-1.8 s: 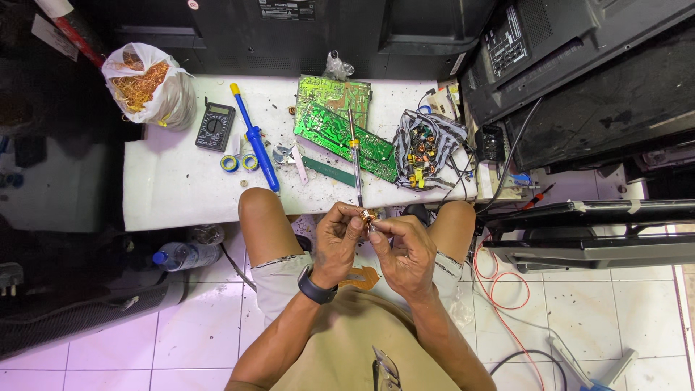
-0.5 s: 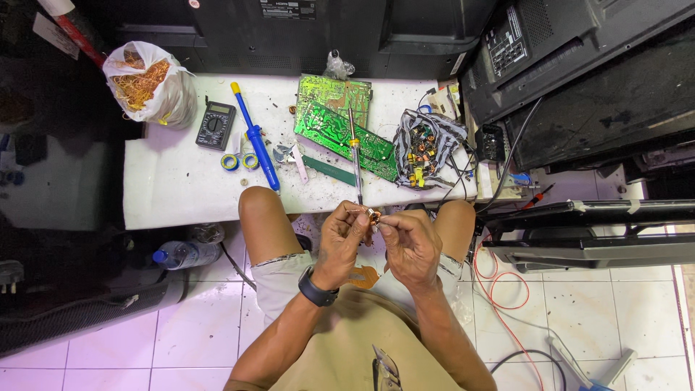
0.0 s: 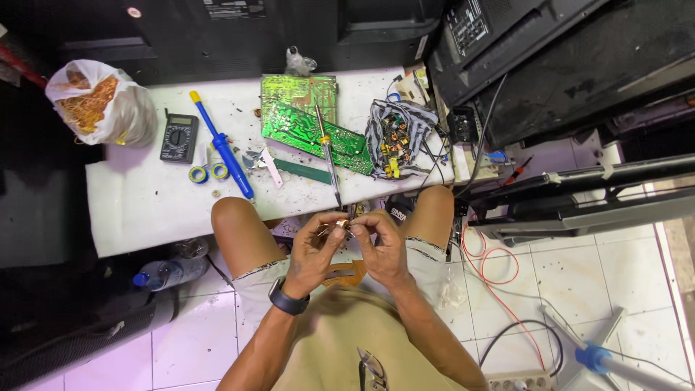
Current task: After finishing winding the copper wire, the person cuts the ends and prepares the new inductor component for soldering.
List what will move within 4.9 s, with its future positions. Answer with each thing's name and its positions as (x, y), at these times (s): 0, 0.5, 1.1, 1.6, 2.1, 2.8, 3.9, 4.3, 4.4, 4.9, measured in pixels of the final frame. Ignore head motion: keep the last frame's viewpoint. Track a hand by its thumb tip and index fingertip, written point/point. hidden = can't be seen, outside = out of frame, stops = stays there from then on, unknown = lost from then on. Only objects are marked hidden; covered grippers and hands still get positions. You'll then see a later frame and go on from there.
small copper-wound toroidal inductor: (344, 225) (340, 221) (323, 217) (288, 228) (302, 226) (343, 220) stops
left hand: (341, 229)/(346, 217) (330, 222)/(336, 214) (319, 224)/(318, 207) (290, 234)/(286, 223) (310, 234)/(299, 220) (348, 229)/(343, 207) (350, 232)/(340, 232) stops
right hand: (355, 225)/(354, 223) (371, 213)/(365, 217) (346, 220)/(344, 219) (300, 233)/(301, 232) (313, 226)/(312, 223) (356, 228)/(355, 220) (364, 228)/(362, 224) (361, 226)/(359, 223) (362, 226)/(362, 223) (352, 230)/(354, 229)

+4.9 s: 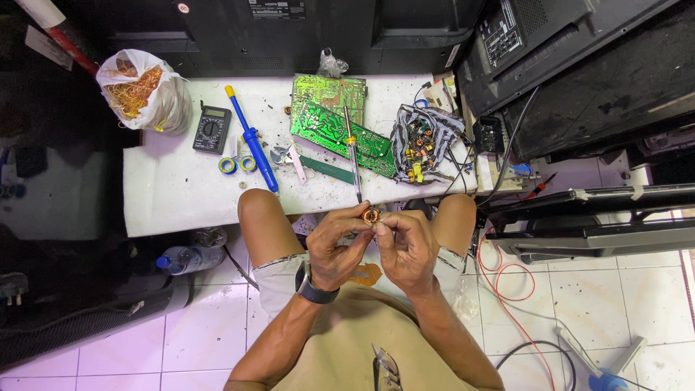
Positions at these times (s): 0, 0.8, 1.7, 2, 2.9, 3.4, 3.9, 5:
left hand: (375, 224)/(369, 226) (366, 226)/(370, 210) (381, 237)/(373, 216) (381, 232)/(385, 212) (386, 235)/(375, 210) (389, 229)/(380, 210) (388, 227)/(378, 210) (389, 223)/(377, 203)

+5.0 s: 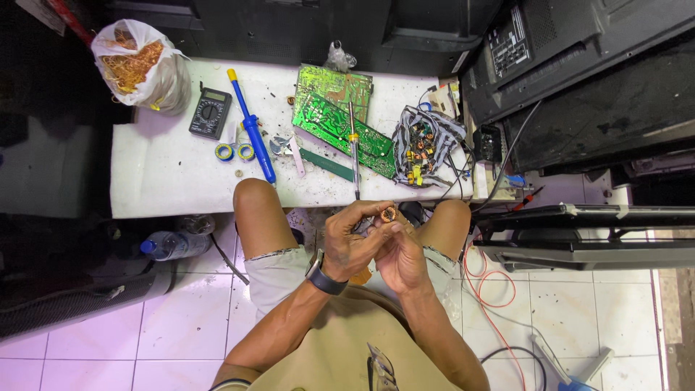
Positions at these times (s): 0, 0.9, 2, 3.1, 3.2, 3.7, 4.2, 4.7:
small copper-wound toroidal inductor: (388, 214) (388, 206) (391, 199) (387, 201) (387, 202) (387, 207) (384, 209) (383, 212)
left hand: (397, 223)/(387, 202) (400, 215)/(388, 199) (387, 203)/(390, 189) (388, 210)/(387, 192) (387, 211)/(387, 189) (384, 215)/(391, 192) (383, 217)/(392, 196) (385, 221)/(392, 202)
right hand: (394, 224)/(384, 222) (393, 217)/(387, 215) (398, 211)/(392, 215) (394, 213)/(390, 210) (398, 211)/(397, 199) (401, 212)/(401, 208) (395, 213)/(397, 211) (393, 214)/(396, 217)

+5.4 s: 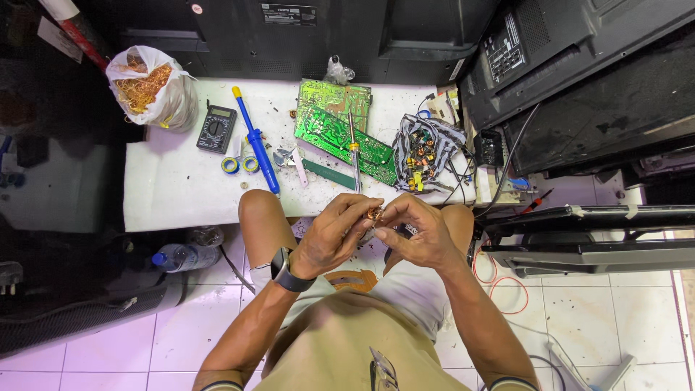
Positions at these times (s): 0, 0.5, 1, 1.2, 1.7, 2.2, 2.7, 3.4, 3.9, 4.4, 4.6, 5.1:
small copper-wound toroidal inductor: (375, 214) (378, 214) (377, 220) (374, 218) (372, 212) (374, 221) (374, 223) (371, 207) (361, 198) (352, 191) (353, 191) (378, 201)
left hand: (372, 218)/(383, 199) (370, 220)/(381, 202) (368, 226)/(380, 210) (367, 225)/(380, 208) (366, 220)/(377, 201) (369, 227)/(379, 212) (369, 226)/(378, 213) (366, 214)/(377, 193) (353, 202)/(363, 183) (343, 196)/(352, 180) (343, 196)/(352, 182) (367, 200)/(378, 191)
right hand: (378, 227)/(387, 219) (384, 225)/(387, 230) (379, 229)/(387, 235) (380, 228)/(384, 236) (381, 218)/(384, 216) (389, 217)/(389, 216) (381, 226)/(383, 224) (388, 220)/(389, 207) (385, 215)/(385, 210) (381, 220)/(382, 217) (381, 218)/(381, 215) (410, 217)/(408, 213)

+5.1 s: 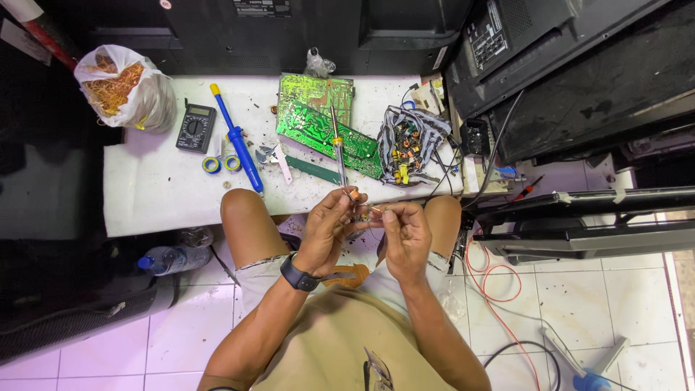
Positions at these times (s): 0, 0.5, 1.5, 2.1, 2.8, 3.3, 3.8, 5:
small copper-wound toroidal inductor: (355, 198) (367, 208) (359, 203) (366, 208) (360, 213) (371, 223) (366, 229) (360, 219)
left hand: (344, 197)/(356, 187) (356, 204)/(372, 196) (346, 198)/(369, 193) (356, 208)/(374, 196) (355, 223)/(359, 194) (365, 233)/(373, 206) (364, 239)/(357, 198) (359, 231)/(366, 206)
right hand: (388, 212)/(386, 208) (388, 208)/(394, 202) (370, 218)/(385, 219) (378, 218)/(394, 229) (378, 223)/(388, 213) (374, 231)/(377, 228) (367, 235)/(367, 235) (367, 227)/(367, 231)

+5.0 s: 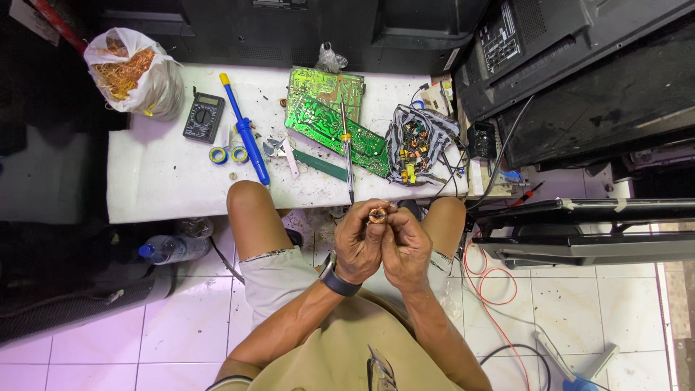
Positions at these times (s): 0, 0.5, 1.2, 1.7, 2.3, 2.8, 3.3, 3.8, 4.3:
small copper-wound toroidal inductor: (378, 215) (384, 218) (369, 202) (369, 198) (368, 189) (374, 200) (371, 207) (369, 203) (367, 198)
left hand: (378, 226)/(384, 203) (386, 229)/(389, 207) (376, 215)/(371, 195) (372, 208)/(371, 181) (355, 186)/(368, 176) (371, 209)/(375, 186) (374, 216)/(376, 196) (368, 212)/(370, 190) (367, 208)/(364, 187)
right hand: (383, 223)/(383, 228) (386, 226)/(383, 228) (375, 221)/(373, 219) (373, 211)/(374, 206) (369, 202)/(369, 195) (375, 208)/(373, 211) (374, 211)/(370, 211) stops

